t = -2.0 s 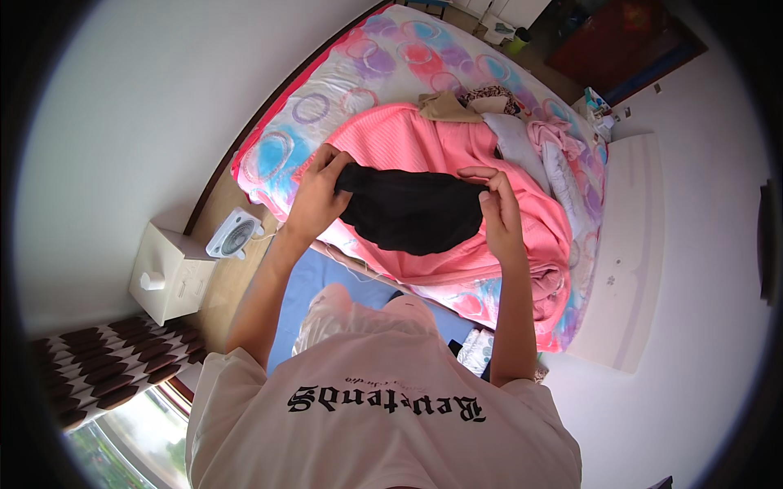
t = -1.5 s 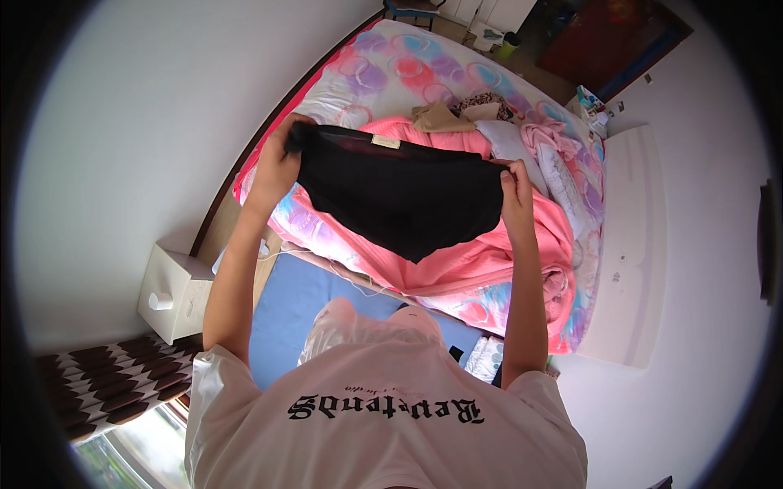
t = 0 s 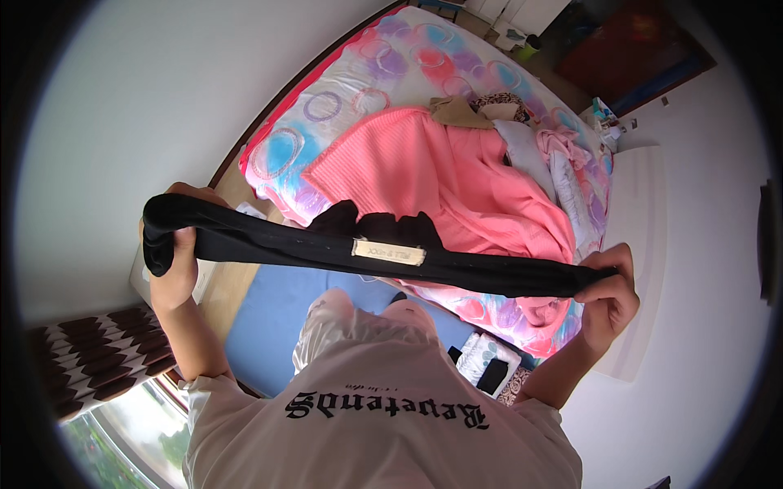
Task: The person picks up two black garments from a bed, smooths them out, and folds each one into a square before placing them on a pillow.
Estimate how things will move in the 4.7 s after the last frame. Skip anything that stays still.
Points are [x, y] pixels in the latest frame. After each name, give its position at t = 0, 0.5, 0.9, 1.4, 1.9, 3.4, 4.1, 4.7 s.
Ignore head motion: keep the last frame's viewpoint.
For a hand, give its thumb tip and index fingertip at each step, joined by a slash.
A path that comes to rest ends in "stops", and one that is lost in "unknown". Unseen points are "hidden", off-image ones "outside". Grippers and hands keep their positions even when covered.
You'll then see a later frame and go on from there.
black top: [385, 251] [377, 230] [426, 190] [414, 198] [395, 222] [367, 325] [384, 276] [403, 178]
left hand: [190, 222]/[204, 200] [229, 121]/[242, 121] [366, 85]/[361, 99] [389, 128]/[382, 133] [338, 198]/[336, 194] [236, 241]/[232, 242] [283, 193]/[281, 201] [359, 97]/[358, 99]
right hand: [580, 294]/[578, 291] [596, 249]/[597, 249] [572, 176]/[568, 167] [488, 161]/[494, 154] [462, 237]/[464, 233] [551, 435]/[562, 427] [549, 316]/[553, 323] [501, 147]/[504, 142]

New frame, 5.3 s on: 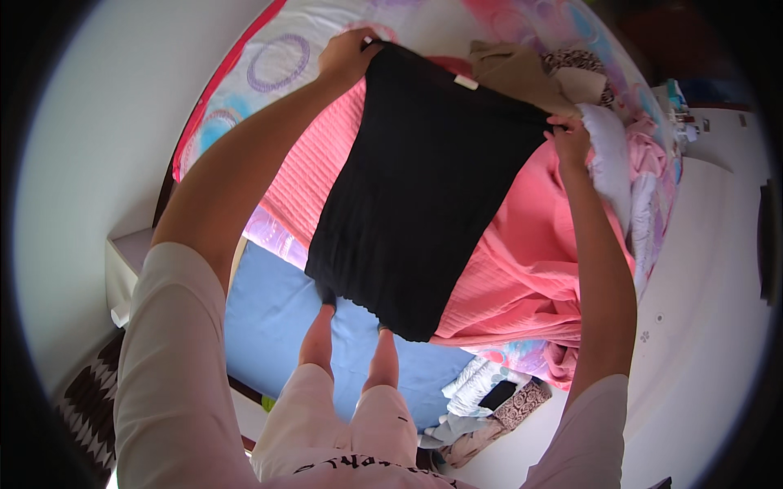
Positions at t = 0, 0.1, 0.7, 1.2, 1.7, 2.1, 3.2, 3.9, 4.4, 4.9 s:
black top: [414, 196] [415, 199] [411, 206] [411, 206] [411, 208] [415, 206] [378, 187] [392, 191] [393, 184] [388, 180]
left hand: [381, 43]/[377, 38] [388, 53]/[387, 45] [406, 224]/[416, 211] [489, 164]/[497, 149] [510, 133]/[510, 114] [500, 100]/[498, 94] [421, 55]/[427, 46] [398, 154]/[406, 130] [387, 162]/[395, 141] [424, 77]/[432, 60]
right hand: [554, 126]/[549, 118] [548, 131]/[545, 120] [512, 214]/[512, 211] [424, 329]/[429, 322] [404, 335]/[421, 324] [406, 348]/[419, 338] [274, 328]/[280, 324] [431, 129]/[435, 109] [461, 115]/[470, 110] [456, 119]/[466, 116]

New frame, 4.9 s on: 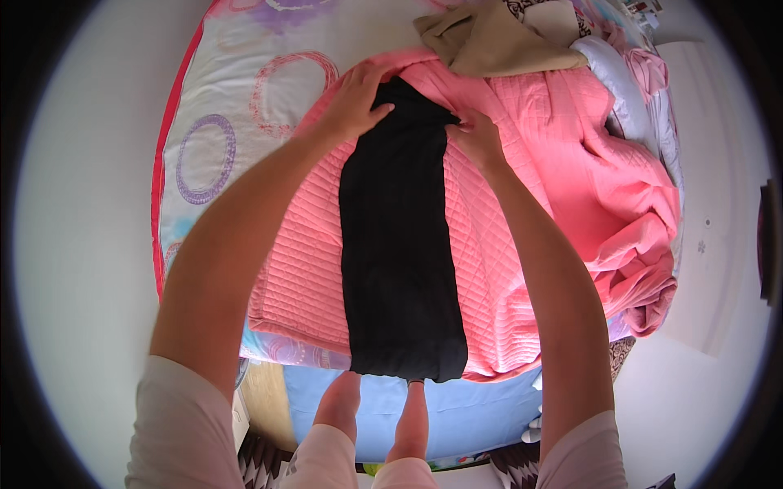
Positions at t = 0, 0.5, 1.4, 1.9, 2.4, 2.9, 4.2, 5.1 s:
left hand: [385, 90]/[385, 64] [394, 97]/[385, 86] unknown
right hand: [447, 126]/[455, 116] [448, 126]/[460, 122] outside unknown

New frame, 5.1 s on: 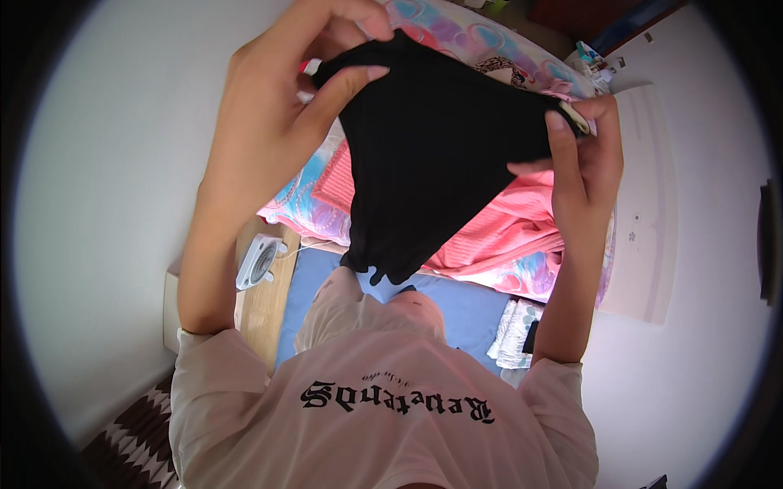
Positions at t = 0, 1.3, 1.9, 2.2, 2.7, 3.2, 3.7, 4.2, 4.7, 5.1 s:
black top: [428, 147] [382, 152] [384, 179] [383, 187] [384, 187] [384, 185] [384, 186] [395, 196] [404, 204] [412, 202]
left hand: [359, 64]/[370, 37] [376, 128]/[381, 122] [369, 224]/[373, 220] [368, 227]/[372, 222] [367, 218]/[345, 210] [370, 220]/[361, 218] [368, 216]/[367, 214] [364, 196]/[369, 197] [376, 199]/[384, 197] [378, 195]/[384, 193]
right hand: [544, 112]/[556, 111] [427, 134]/[428, 129] [407, 224]/[405, 221] [407, 230]/[405, 228] [401, 226]/[415, 226] [397, 226]/[400, 226] [412, 223]/[414, 220] [426, 194]/[425, 190] [439, 203]/[433, 201] [454, 209]/[450, 201]

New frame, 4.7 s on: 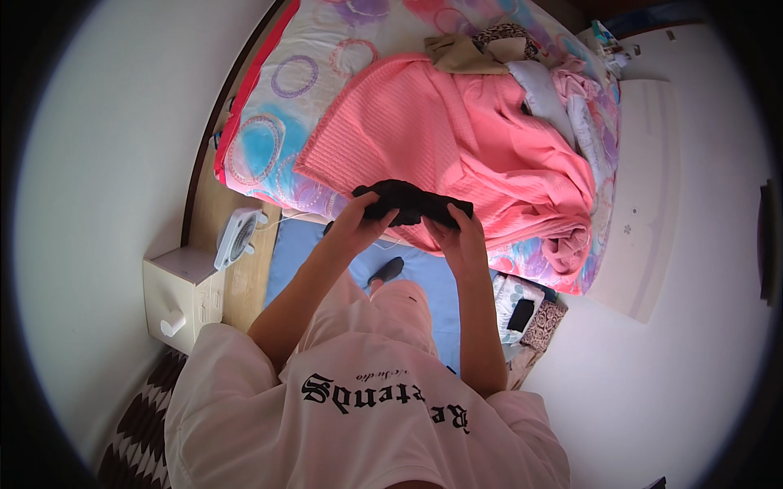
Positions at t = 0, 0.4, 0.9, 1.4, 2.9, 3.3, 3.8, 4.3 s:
black top: [410, 203] [424, 207] [427, 198] [432, 90] [383, 167] [379, 173] [385, 170] [388, 167]
left hand: [376, 194]/[385, 190] [381, 194]/[388, 190] [385, 158]/[391, 162] [387, 75]/[391, 71] [373, 153]/[375, 143] [393, 152]/[402, 131] [373, 162]/[382, 151] [365, 184]/[371, 168]
right hand: [453, 207]/[446, 202] [472, 219]/[467, 206] [479, 187]/[476, 184] [485, 101]/[484, 96] [405, 148]/[407, 137] [404, 152]/[402, 142] [419, 169]/[414, 161] [417, 192]/[417, 179]

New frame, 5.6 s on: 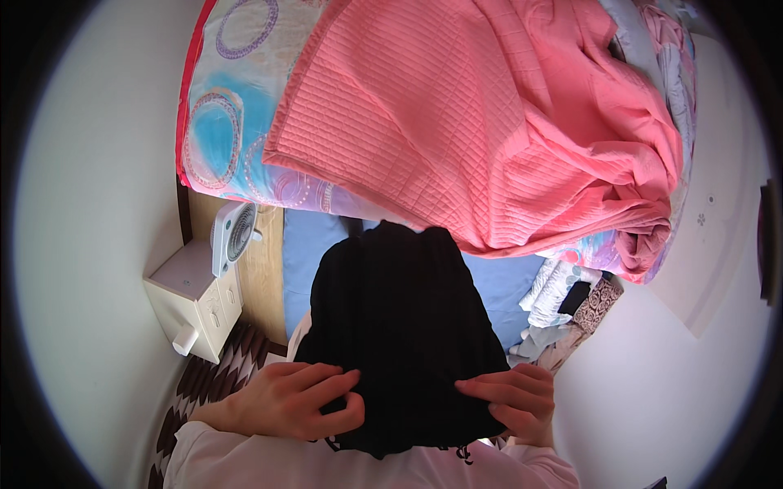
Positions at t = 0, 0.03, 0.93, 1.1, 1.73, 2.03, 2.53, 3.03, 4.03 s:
black top: [401, 340] [403, 346] [402, 121] [403, 133] [399, 167] [404, 166] [404, 166] [405, 172] [389, 162]
left hand: [338, 401]/[344, 403] [338, 406]/[344, 406] [391, 55]/[395, 36] [384, 88]/[394, 65] [362, 216]/[376, 202] [391, 180]/[402, 157] [364, 159]/[336, 131] [366, 153]/[338, 137] [348, 142]/[334, 136]
right hand: [483, 404]/[506, 412] [485, 406]/[508, 414] [469, 62]/[474, 50] [466, 105]/[469, 88] [438, 231]/[435, 219] [418, 190]/[422, 168] [440, 171]/[459, 152] [440, 195]/[458, 199] [422, 187]/[435, 195]

